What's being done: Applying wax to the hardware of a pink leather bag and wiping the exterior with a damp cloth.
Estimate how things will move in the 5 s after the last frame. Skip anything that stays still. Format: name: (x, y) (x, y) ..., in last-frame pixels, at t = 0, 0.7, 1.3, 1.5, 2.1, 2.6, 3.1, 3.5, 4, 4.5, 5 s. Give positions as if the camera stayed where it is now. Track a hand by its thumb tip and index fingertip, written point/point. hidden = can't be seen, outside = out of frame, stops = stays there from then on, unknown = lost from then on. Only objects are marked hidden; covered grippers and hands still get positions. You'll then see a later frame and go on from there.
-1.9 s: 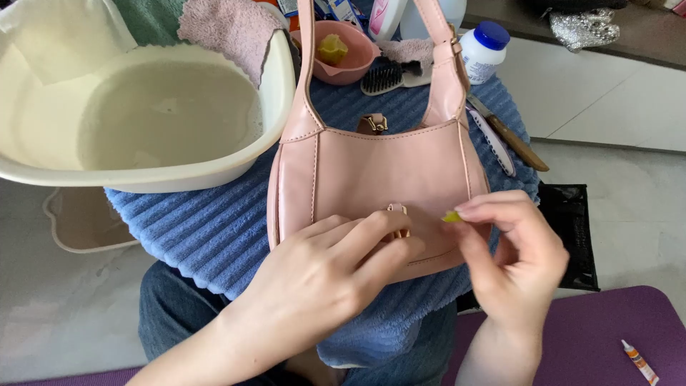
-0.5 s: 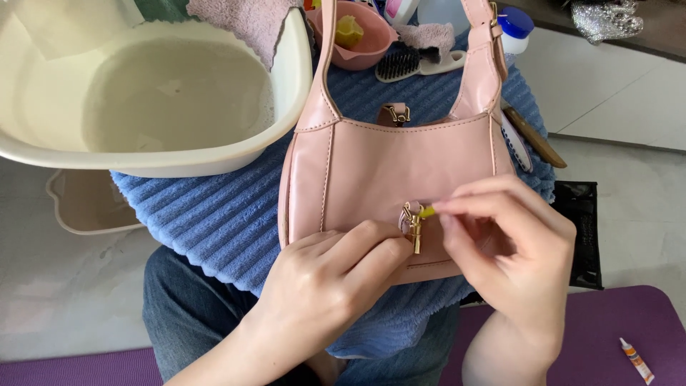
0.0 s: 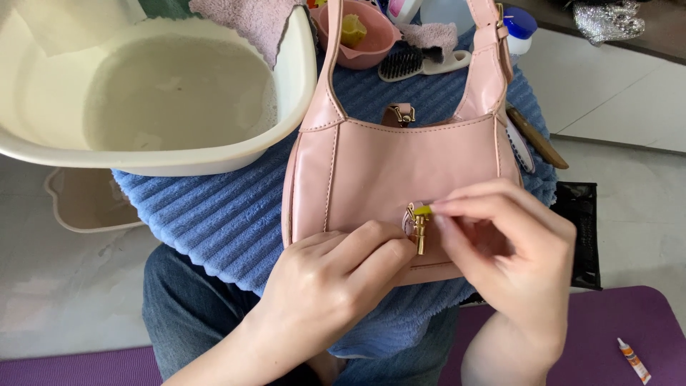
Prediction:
pink leather handbag: (402, 188) (404, 185) (403, 186) (401, 187) (402, 186) (402, 187) (399, 186) (393, 187) (389, 197) (384, 194) (381, 193)
small yellow wax sliver: (423, 210) (402, 212) (409, 221) (415, 232) (419, 240) (419, 218) (419, 238) (424, 210) (445, 182) (424, 151) (402, 158)
left hand: (399, 259)/(409, 243) (397, 258)/(406, 243) (400, 255)/(400, 241) (397, 248)/(394, 242) (396, 249)/(394, 243) (401, 243)/(396, 232) (401, 238)/(394, 217) (393, 225)/(400, 204) (399, 190)/(402, 195) (392, 157)/(396, 162) (387, 155)/(402, 150)
right hand: (438, 225)/(440, 215) (429, 217)/(412, 204) (439, 231)/(424, 216) (438, 245)/(437, 233) (438, 256)/(440, 243) (435, 234)/(438, 222) (431, 257)/(433, 239) (441, 232)/(437, 210) (445, 193)/(444, 178) (432, 162)/(424, 149) (414, 170)/(418, 159)

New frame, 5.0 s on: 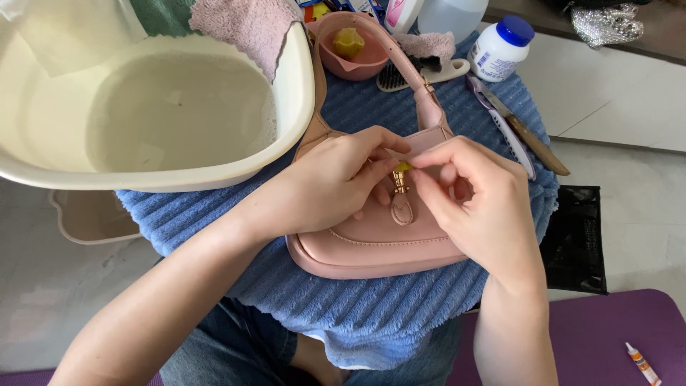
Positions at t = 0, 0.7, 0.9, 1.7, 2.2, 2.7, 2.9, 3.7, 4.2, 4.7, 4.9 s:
pink leather handbag: (383, 203) (381, 203) (380, 203) (379, 203) (375, 197) (368, 196) (368, 196) (370, 199) stops
small yellow wax sliver: (403, 167) (409, 179) (421, 176) (404, 182) (407, 172) (409, 194) (404, 190) (407, 194) (421, 218) (421, 189) (414, 203)
left hand: (388, 165)/(404, 158) (393, 167)/(402, 166) (408, 170)/(412, 171) (415, 168)/(416, 181) (391, 197)/(422, 175) (384, 202)/(414, 161) (388, 201)/(419, 158) (387, 212)/(422, 166) (386, 210)/(418, 169) (386, 211)/(416, 181) (386, 211)/(418, 173)
right hand: (416, 179)/(420, 168) (423, 193)/(421, 178) (434, 189)/(435, 178) (422, 190)/(418, 187) (429, 187)/(425, 180) (429, 202)/(422, 193) (425, 199)/(415, 184) (419, 205)/(418, 196) (430, 227)/(428, 219) (429, 200)/(429, 189) (420, 217)/(423, 208)

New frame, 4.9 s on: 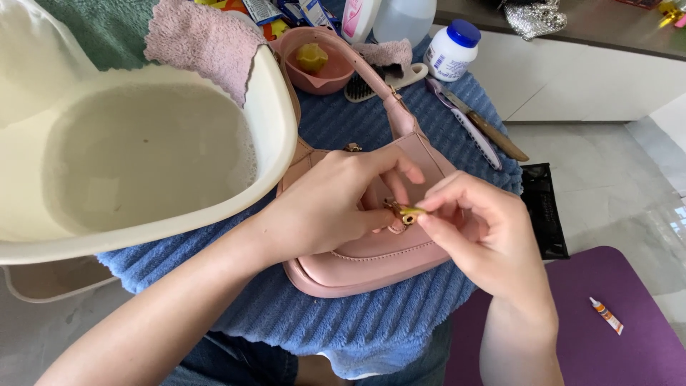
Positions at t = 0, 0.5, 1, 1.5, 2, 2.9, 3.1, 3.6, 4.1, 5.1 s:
pink leather handbag: (375, 216) (379, 212) (380, 211) (376, 215) (377, 216) (385, 214) (387, 211) (398, 205) (433, 211) (451, 226)
small yellow wax sliver: (413, 211) (426, 189) (397, 180) (395, 176) (394, 187) (461, 162) (476, 164) (494, 179) (521, 205) (510, 256)
left hand: (390, 224)/(416, 184) (401, 205)/(404, 194) (389, 173)/(396, 174) (389, 171)/(391, 175) (387, 172)/(392, 171) (402, 164)/(398, 158) (400, 152)/(376, 142) (401, 139)/(395, 127) (483, 136)/(509, 102) (450, 254)/(467, 174)
right hand: (420, 224)/(423, 215) (435, 200)/(439, 192) (407, 191)/(409, 181) (410, 185)/(410, 175) (406, 194)/(407, 186) (461, 171)/(466, 164) (476, 179)/(477, 165) (491, 182)/(496, 178) (514, 205)/(535, 201) (515, 248)/(537, 240)

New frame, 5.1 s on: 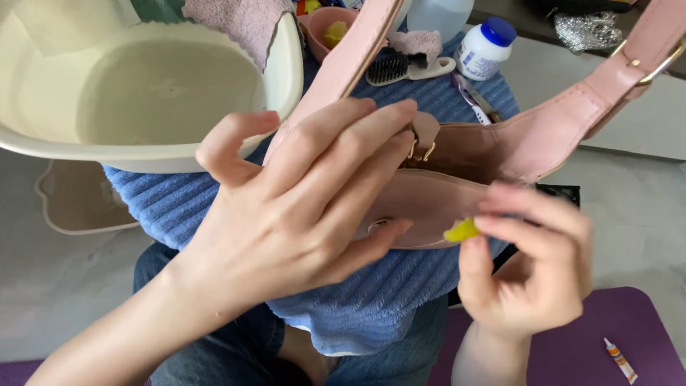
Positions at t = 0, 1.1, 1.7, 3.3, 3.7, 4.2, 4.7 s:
pink leather handbag: (402, 188) (412, 196) (401, 202) (384, 221) (389, 225) (398, 218) (400, 203)
small yellow wax sliver: (462, 231) (471, 229) (458, 226) (475, 199) (480, 159) (487, 110) (455, 39)
left hand: (393, 211)/(408, 127) (430, 128)/(426, 125) (409, 236)/(427, 219) (211, 195)/(322, 214) (390, 127)/(479, 107) (437, 124)/(454, 109) (433, 82)/(437, 104)
right hand: (468, 224)/(490, 217) (472, 223)/(495, 221) (461, 229)/(492, 219) (482, 211)/(477, 176) (512, 212)/(505, 187) (492, 126)/(502, 97) (472, 50)/(481, 33)

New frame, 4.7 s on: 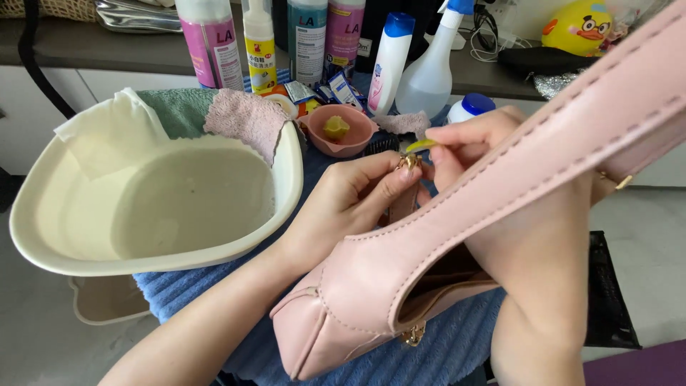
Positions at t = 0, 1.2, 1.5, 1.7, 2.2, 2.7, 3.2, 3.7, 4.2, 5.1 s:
pink leather handbag: (397, 289) (388, 302) (388, 303) (386, 297) stops
small yellow wax sliver: (421, 145) (404, 151) (405, 167) (402, 162) (406, 168) (403, 162) (409, 165) (415, 170) (403, 159) (405, 152)
left hand: (409, 179)/(419, 193) (381, 148)/(410, 179) (383, 149)/(418, 175) (380, 149)/(410, 182) (386, 150)/(420, 178) (383, 150)/(407, 194) (385, 151)/(410, 194) (386, 151)/(416, 188) (403, 174)/(417, 194) (405, 198)/(418, 180)
right hand: (438, 151)/(442, 140) (427, 171)/(434, 145) (434, 167)/(431, 139) (418, 178)/(429, 158) (418, 175)/(428, 161) (415, 188)/(422, 159) (413, 186)/(430, 163) (423, 187)/(441, 162) (420, 174)/(433, 152) (438, 173)/(460, 157)

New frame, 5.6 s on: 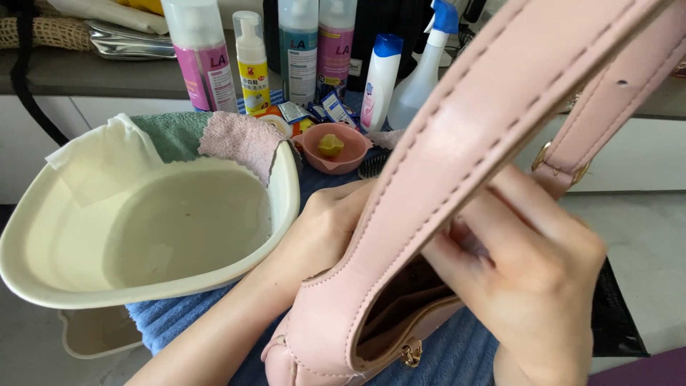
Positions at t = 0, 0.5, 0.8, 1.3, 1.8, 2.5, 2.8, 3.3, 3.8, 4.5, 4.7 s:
pink leather handbag: (383, 315) (383, 317) (384, 317) (383, 316) (381, 313) (380, 313) (378, 314) (381, 316) (383, 338) stops
small yellow wax sliver: hidden hidden hidden hidden hidden (380, 211) (392, 199) (413, 178) (394, 216) (385, 224) (397, 227)
left hand: (391, 228)/(406, 182) (392, 227)/(409, 192) (393, 227)/(407, 207) (392, 225)/(399, 213) (390, 218)/(402, 193) (390, 221)/(398, 195) (395, 216)/(405, 183) (399, 220)/(413, 199) (392, 258)/(362, 217) (391, 257)/(368, 207) (391, 255)/(370, 204)
right hand: (425, 209)/(445, 180) (446, 198)/(462, 165) (441, 208)/(464, 174) (433, 217)/(452, 176) (418, 221)/(433, 187) (414, 232)/(430, 199) (425, 211)/(449, 179) (444, 203)/(462, 173) (419, 221)/(419, 210) (415, 227)/(401, 219) (423, 234)/(417, 227)

